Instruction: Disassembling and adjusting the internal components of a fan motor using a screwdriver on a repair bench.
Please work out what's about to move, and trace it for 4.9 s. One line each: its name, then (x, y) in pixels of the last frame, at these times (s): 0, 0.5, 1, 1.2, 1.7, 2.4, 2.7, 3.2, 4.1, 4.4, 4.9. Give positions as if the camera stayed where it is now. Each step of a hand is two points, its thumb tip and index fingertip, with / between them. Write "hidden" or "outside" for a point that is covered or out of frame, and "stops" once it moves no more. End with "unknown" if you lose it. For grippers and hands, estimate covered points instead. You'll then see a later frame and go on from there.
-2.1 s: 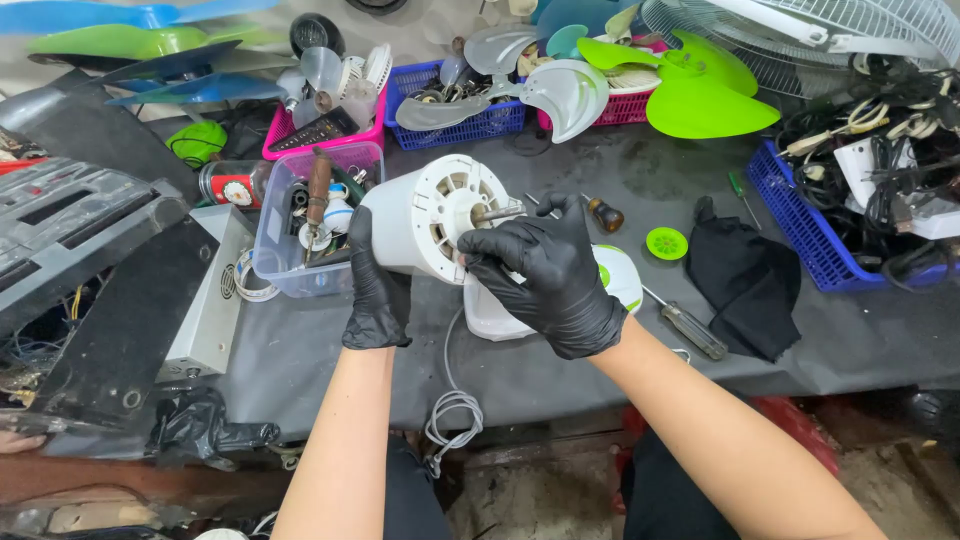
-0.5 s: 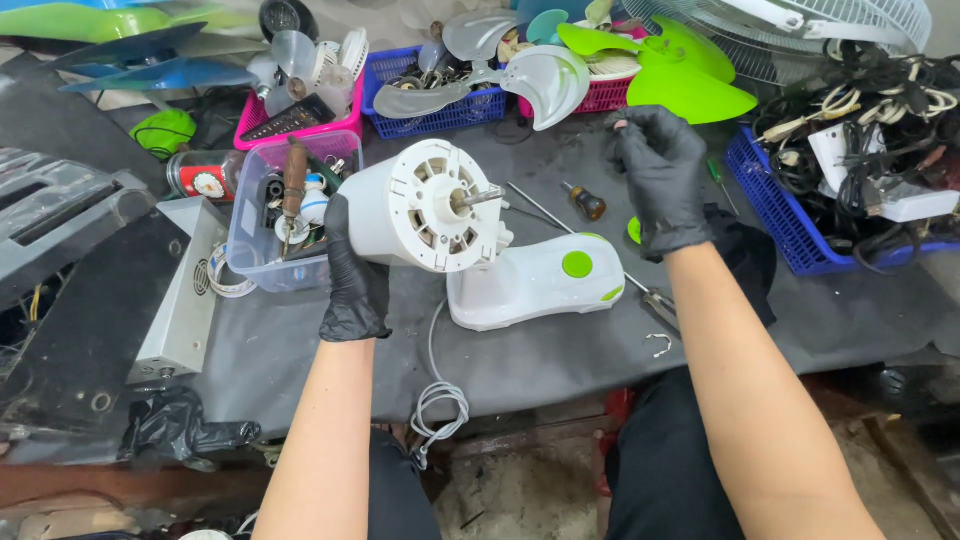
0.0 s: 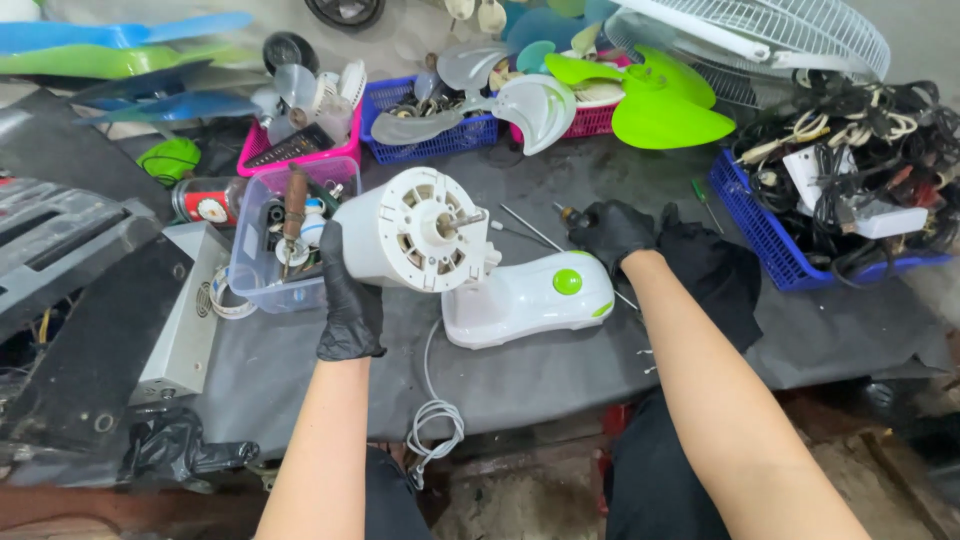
stubby amber-handled screwdriver: (574, 218) (552, 194) (516, 227) (508, 231) (490, 234) (485, 238) (474, 243) (428, 252) (433, 253) (443, 255) (448, 248)
right hand: (568, 232)/(580, 219) (564, 207)/(558, 167) (517, 246)/(533, 193) (506, 242)/(526, 199) (497, 242)/(508, 207) (491, 248)/(506, 209) (473, 246)/(482, 218) (468, 249)/(464, 217) (480, 240)/(458, 211) (482, 250)/(467, 212) (494, 249)/(474, 207)

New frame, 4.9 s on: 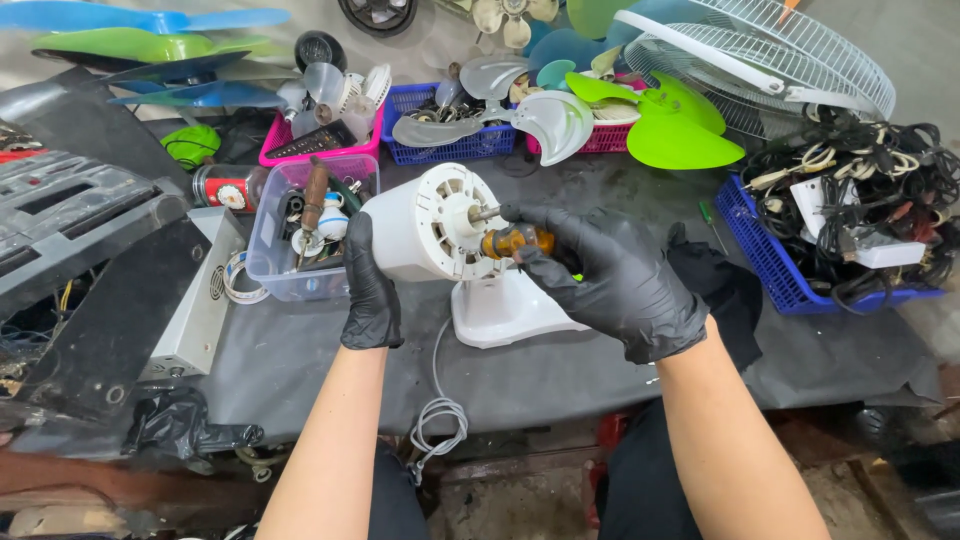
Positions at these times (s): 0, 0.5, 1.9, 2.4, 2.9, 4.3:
right hand: (525, 253)/(511, 212) (523, 256)/(502, 209) (530, 243)/(517, 199) (529, 260)/(513, 216) (517, 271)/(497, 224) (533, 243)/(520, 215)

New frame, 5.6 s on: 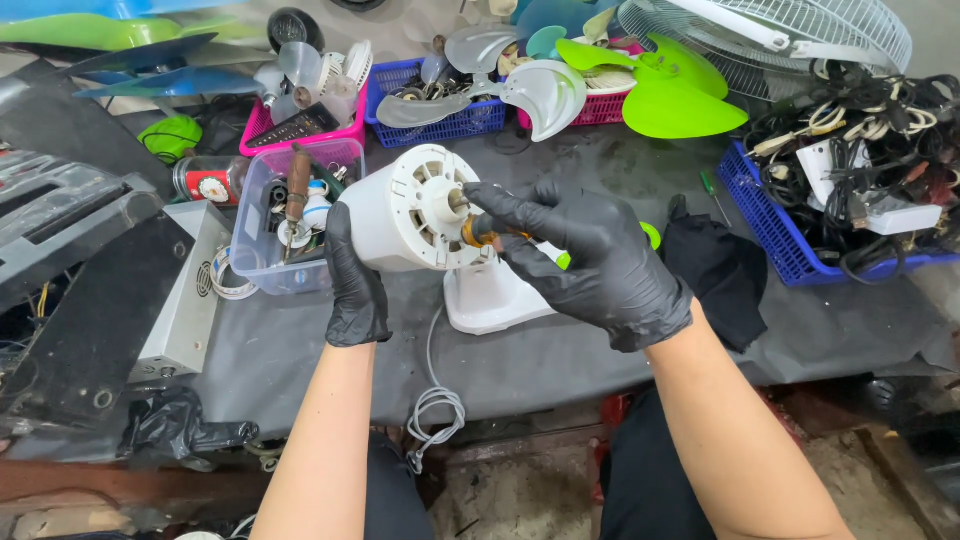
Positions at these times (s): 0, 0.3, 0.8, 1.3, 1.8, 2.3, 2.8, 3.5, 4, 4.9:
stubby amber-handled screwdriver: (490, 229) (489, 231) (492, 229) (496, 229) (495, 236) (496, 230) (500, 226) (503, 222) (503, 224) (583, 194)
right hand: (501, 227)/(478, 188) (486, 232)/(482, 188) (492, 233)/(488, 186) (495, 232)/(485, 184) (500, 242)/(485, 193) (498, 247)/(477, 195) (508, 233)/(497, 198) (500, 225)/(493, 195) (523, 234)/(506, 194) (578, 198)/(587, 179)

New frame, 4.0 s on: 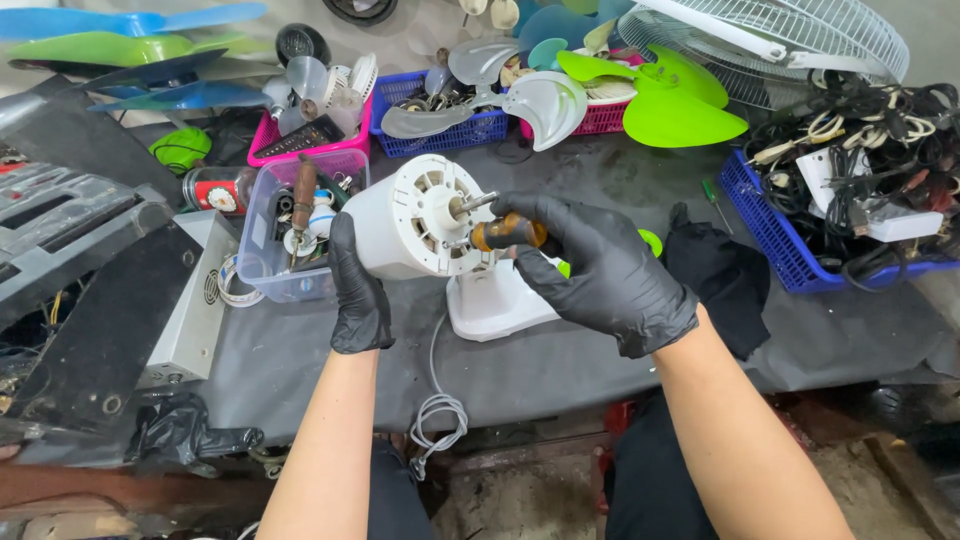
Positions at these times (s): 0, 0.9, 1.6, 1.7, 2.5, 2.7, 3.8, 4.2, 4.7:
stubby amber-handled screwdriver: (502, 233) (583, 202) (548, 203) (542, 207) (522, 212) (521, 214) (520, 211) (525, 220) (529, 220)
left hand: (345, 211)/(350, 194) (350, 214)/(351, 195) (360, 231)/(347, 209) stops
right hand: (522, 242)/(505, 203) (579, 206)/(588, 187) (551, 203)/(562, 165) (543, 211)/(554, 173) (524, 218)/(538, 185) (518, 225)/(532, 188) (512, 222)/(526, 182) (500, 224)/(504, 195) (510, 228)/(512, 197)

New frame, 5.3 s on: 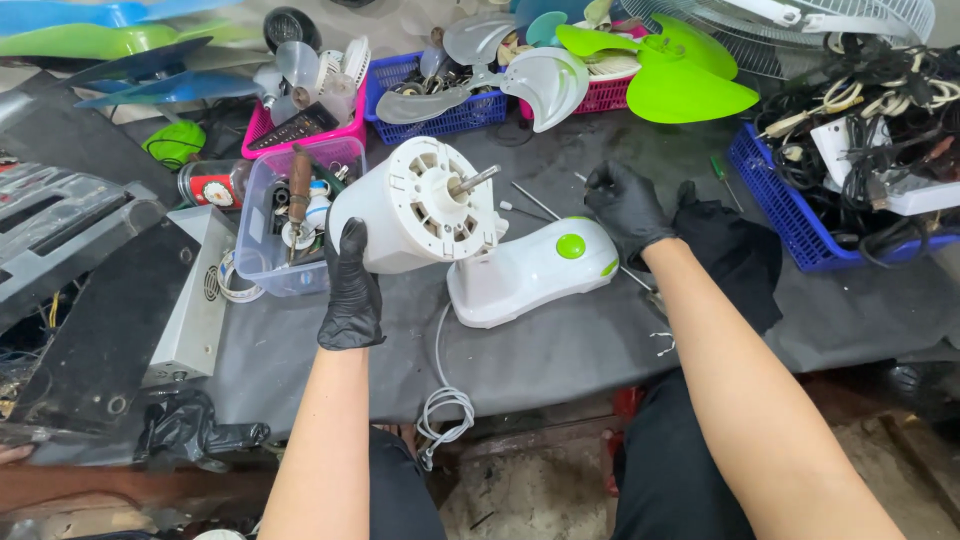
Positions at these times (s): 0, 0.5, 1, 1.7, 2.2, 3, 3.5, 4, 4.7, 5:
stubby amber-handled screwdriver: (598, 199) (580, 213) stops
small metal screw: (579, 177) (519, 214) (444, 227) stops
right hand: (589, 197)/(592, 181) (529, 223)/(531, 216) (446, 227)/(448, 220) (452, 223)/(445, 220) (454, 223)/(446, 223) (448, 224)/(443, 225) (453, 220)/(446, 217) (453, 219)/(446, 215) (451, 222)/(449, 224) (443, 221)/(446, 226)

